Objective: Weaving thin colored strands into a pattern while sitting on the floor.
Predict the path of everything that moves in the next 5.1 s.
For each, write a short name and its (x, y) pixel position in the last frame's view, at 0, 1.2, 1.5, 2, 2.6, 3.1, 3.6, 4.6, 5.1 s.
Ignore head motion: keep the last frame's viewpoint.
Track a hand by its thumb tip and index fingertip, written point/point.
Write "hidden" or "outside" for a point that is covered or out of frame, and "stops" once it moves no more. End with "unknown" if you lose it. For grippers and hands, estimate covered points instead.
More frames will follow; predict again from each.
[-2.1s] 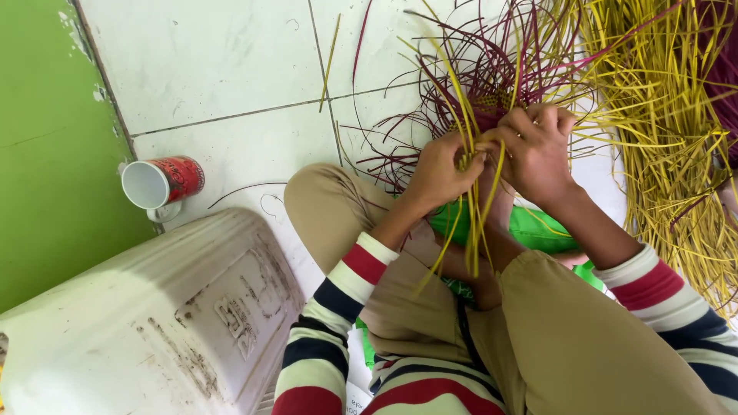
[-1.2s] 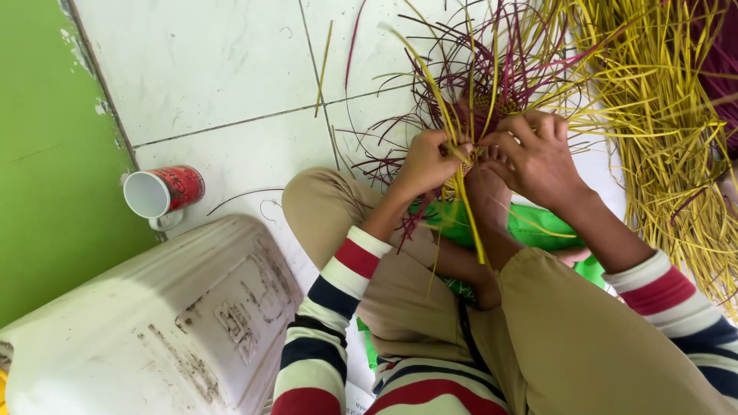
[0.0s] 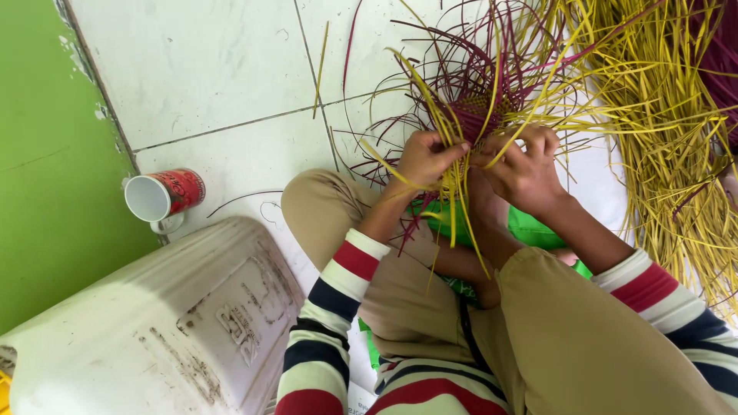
yellow and maroon woven piece: (470, 127) (472, 127) (464, 132) (459, 139) (457, 139) (474, 128) (472, 105) (476, 143) (471, 129)
left hand: (469, 142)/(468, 141) (472, 133)/(467, 145) (450, 153)/(444, 155) (444, 157)/(447, 157) (445, 168)/(443, 163) (472, 137)/(444, 164) (451, 110)/(460, 136) (447, 137)/(441, 160) (435, 132)/(425, 162)
right hand: (480, 160)/(482, 164) (441, 203)/(432, 198) (459, 149)/(449, 144) (457, 156)/(463, 156) (458, 164)/(456, 165) (486, 150)/(521, 181) (455, 179)/(476, 164) (478, 135)/(508, 112) (509, 120)/(493, 97)

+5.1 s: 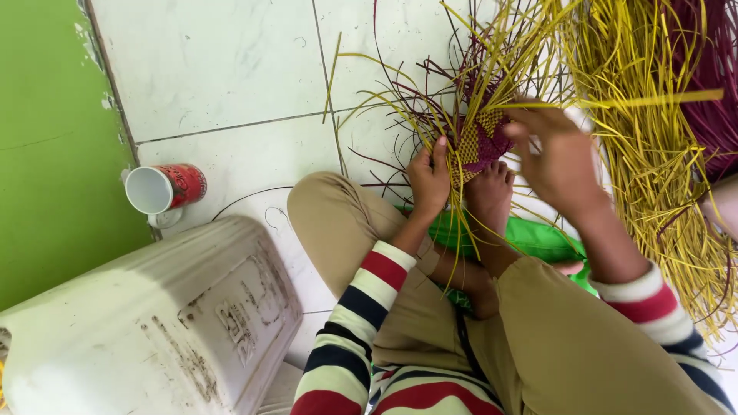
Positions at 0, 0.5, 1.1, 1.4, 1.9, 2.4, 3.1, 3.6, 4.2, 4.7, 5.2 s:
yellow and maroon woven piece: (477, 141) (480, 132) (491, 126) (496, 122) (497, 115) (506, 120) (491, 117) (492, 126) (492, 125) stops
left hand: (443, 142)/(431, 170) (466, 149)/(462, 155) (474, 149)/(467, 146) (480, 149)/(470, 144) (478, 143)/(474, 139) (509, 159)/(495, 150) (454, 147)/(455, 143) (464, 146)/(462, 141) (475, 143)/(471, 137) stops
right hand: (517, 132)/(504, 110) (507, 108)/(501, 92) (483, 164)/(480, 156) (492, 145)/(488, 138) (490, 155)/(488, 143) (422, 180)/(412, 175) (464, 155)/(459, 137) (467, 134)/(473, 133) (475, 129)/(480, 127) (492, 155)/(487, 152) (486, 145)/(491, 145)

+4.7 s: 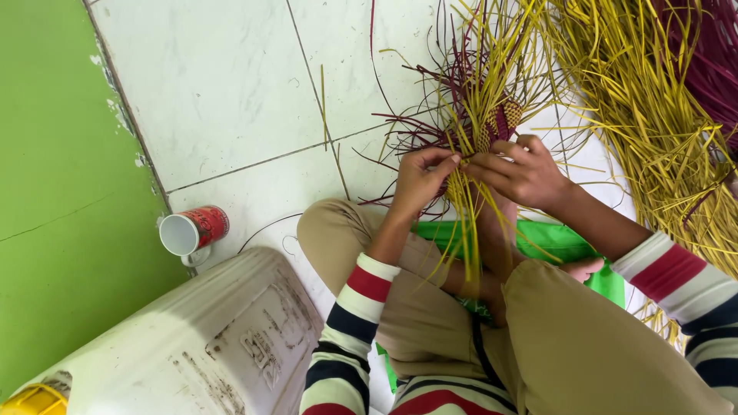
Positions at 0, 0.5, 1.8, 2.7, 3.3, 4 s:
left hand: (460, 160)/(459, 156) (461, 159)/(458, 157) (460, 154)/(458, 154) (458, 151)/(455, 154) (458, 146)/(455, 157) (453, 143)/(453, 147)
right hand: (474, 172)/(470, 168) (467, 162)/(474, 162) (462, 166)/(462, 145) (474, 165)/(473, 169) (462, 141)/(464, 138) (460, 165)/(460, 157)

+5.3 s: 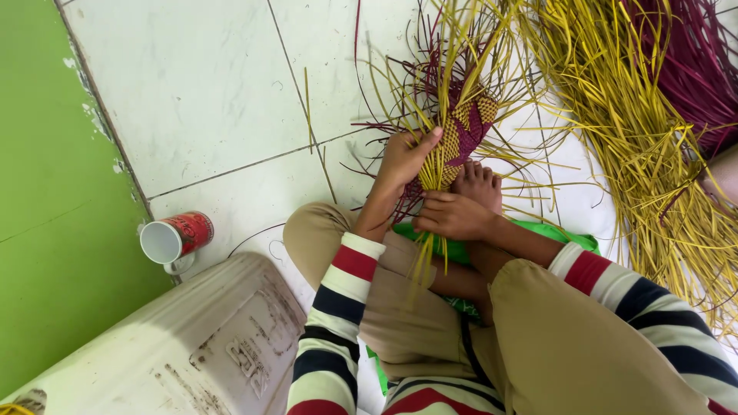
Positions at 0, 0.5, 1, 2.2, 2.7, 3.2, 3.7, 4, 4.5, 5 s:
single maroon strand: hidden hidden hidden hidden (672, 67) (528, 164) (484, 206) (234, 280) (243, 225) (247, 218)
left hand: (435, 130)/(428, 156) (433, 121)/(422, 160) (454, 134)/(436, 166) (442, 152)/(430, 162) (349, 190)/(354, 180) (506, 202)/(508, 171) (425, 253)/(431, 260) (165, 250)/(168, 252) (217, 230)/(212, 220) (251, 219)/(246, 210)
right hand: (453, 186)/(460, 172) (422, 248)/(423, 240) (561, 159)/(561, 146) (687, 49)/(689, 37) (706, 40)/(712, 36) (582, 163)/(568, 158) (595, 122)/(591, 117) (721, 60)/(715, 59) (609, 64)/(613, 62) (596, 55)/(593, 45)

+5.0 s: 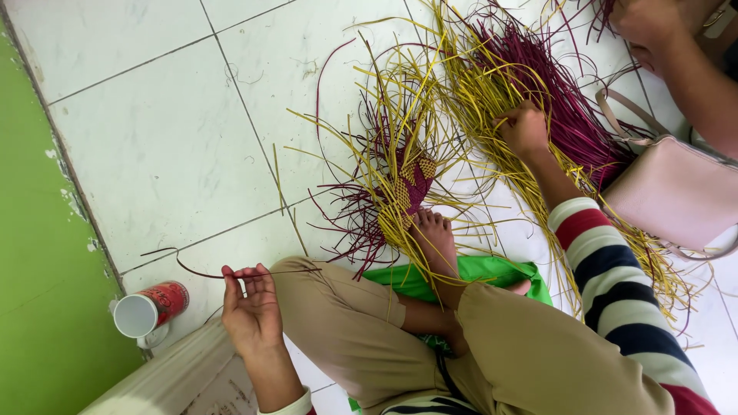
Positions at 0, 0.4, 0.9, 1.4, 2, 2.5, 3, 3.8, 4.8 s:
single maroon strand: (228, 277) (221, 283) (226, 267) (354, 222) (363, 243) (302, 264) (331, 270) (226, 158) (365, 267)
single yellow strand: (500, 122) (516, 113) (562, 109) (428, 235) (392, 214) (441, 186) (379, 254) (413, 182) (413, 191)
left hand: (232, 277)/(227, 270) (223, 284)/(218, 277) (240, 277)/(240, 273) (404, 241)/(392, 228) (383, 243)/(384, 249) (331, 289)/(334, 295) (370, 269)/(365, 261) (222, 257)/(221, 236) (344, 306)/(352, 302)
right hand: (501, 121)/(497, 114) (513, 112)/(515, 105) (575, 57)/(579, 49) (411, 236)/(401, 229) (406, 189)/(403, 188) (562, 74)/(559, 68) (392, 251)/(387, 251) (427, 165)/(413, 159) (409, 177)/(411, 196)

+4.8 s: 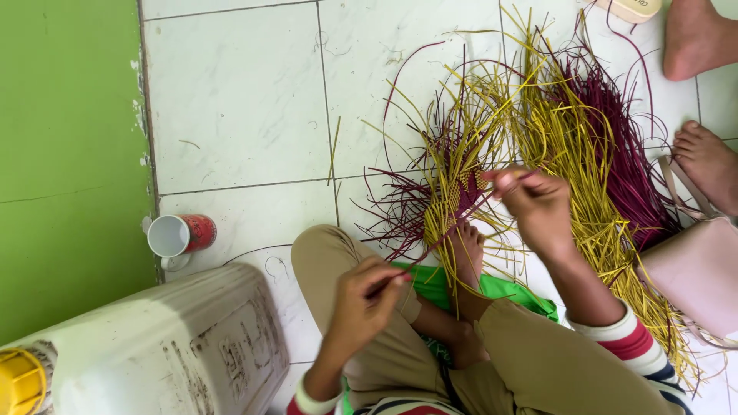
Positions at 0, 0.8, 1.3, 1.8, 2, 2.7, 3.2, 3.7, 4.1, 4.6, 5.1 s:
single maroon strand: (432, 248) (384, 240) (388, 224) (385, 218) (383, 217) (379, 220) (380, 222) (374, 229) (372, 233) (363, 235) (363, 234)
single yellow strand: (498, 190) (499, 206) (484, 223) (481, 219) (468, 217) (467, 219) (470, 217) (469, 220) (460, 219) (444, 212) (442, 210)
left hand: (403, 278)/(411, 277) (468, 221)/(464, 213) (473, 224)/(480, 191) (456, 216)/(455, 218) (455, 219)/(453, 215) (448, 223)/(454, 195) (458, 220)/(463, 201) (453, 219)/(454, 215) (447, 219)/(443, 215) (423, 217)/(420, 216) (421, 213)/(424, 210)
right hand: (499, 176)/(494, 195) (482, 205)/(464, 207) (496, 233)/(477, 189) (494, 249)/(476, 209) (490, 225)/(478, 219) (489, 211)/(484, 206) (484, 208)/(480, 205) (488, 207)/(476, 214) (479, 222)/(473, 217) (463, 211)/(460, 205) (459, 211)/(455, 204)

